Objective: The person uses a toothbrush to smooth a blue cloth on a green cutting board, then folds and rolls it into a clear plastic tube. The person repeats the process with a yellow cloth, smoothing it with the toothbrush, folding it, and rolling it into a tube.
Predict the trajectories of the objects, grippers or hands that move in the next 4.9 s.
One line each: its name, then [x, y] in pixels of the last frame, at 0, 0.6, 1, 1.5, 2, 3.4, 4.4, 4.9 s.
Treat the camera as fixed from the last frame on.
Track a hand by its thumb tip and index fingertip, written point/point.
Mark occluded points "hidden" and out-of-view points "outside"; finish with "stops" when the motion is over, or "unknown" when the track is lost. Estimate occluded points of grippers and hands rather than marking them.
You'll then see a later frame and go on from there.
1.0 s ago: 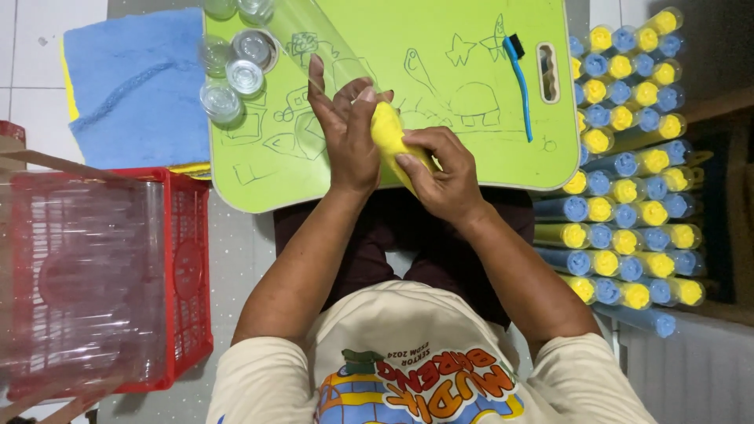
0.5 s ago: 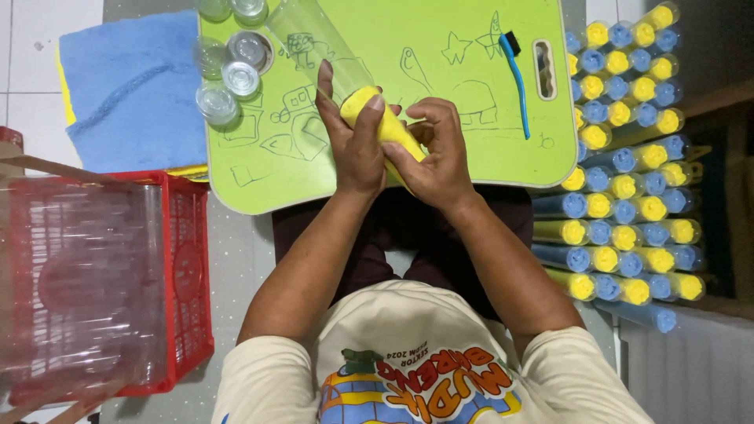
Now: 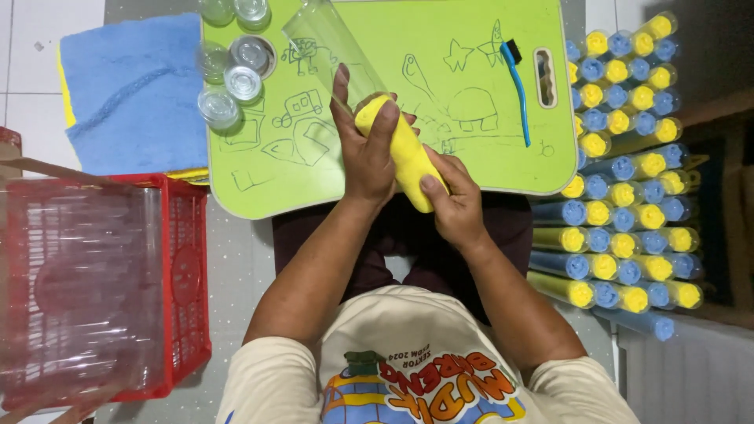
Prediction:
rolled yellow cloth: [402, 153] [393, 128] [394, 123] [388, 105] [389, 109] [421, 102] [415, 91] [418, 92]
clear plastic tube: [348, 74] [363, 85] [377, 90] [383, 95] [386, 104] [421, 102] [414, 96] [417, 96]
clear round plastic lid: [218, 107] [218, 107] [218, 107] [218, 107] [218, 107] [218, 108] [415, 70] [422, 75]
left hand: [391, 109]/[344, 71] [398, 108]/[369, 80] [399, 111]/[382, 98] [413, 122]/[395, 107] [413, 125]/[397, 116] [258, 108]/[224, 80] [429, 94]/[418, 45] [429, 102]/[425, 57]
right hand: [423, 181]/[422, 149] [426, 173]/[432, 150] [424, 178]/[436, 162] [421, 170]/[438, 164] [416, 189]/[418, 164] [421, 107]/[441, 50] [422, 108]/[443, 57] [425, 109]/[449, 52]

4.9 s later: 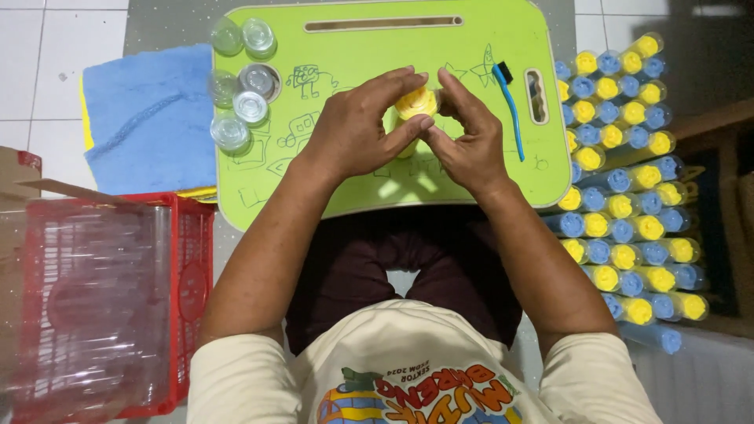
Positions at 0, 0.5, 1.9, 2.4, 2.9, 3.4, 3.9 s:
rolled yellow cloth: [413, 113] [415, 109] [682, 245] [660, 323] [587, 323] [588, 325] [598, 317]
clear plastic tube: [412, 117] [414, 114] [675, 249] [656, 323] [585, 323] [586, 325] [596, 317]
clear round plastic lid: [416, 102] [416, 106] [724, 243] [680, 323] [604, 322] [605, 326] [614, 316]
left hand: [424, 122]/[418, 80] [425, 123]/[419, 81] [686, 253]/[688, 214] [650, 322]/[657, 301] [581, 324]/[585, 313] [589, 333]/[586, 318] [585, 329]/[594, 316]
right hand: [420, 129]/[441, 75] [421, 128]/[433, 91] [660, 262]/[727, 222] [641, 337]/[689, 315] [573, 335]/[598, 327] [571, 337]/[593, 332] [576, 333]/[605, 324]

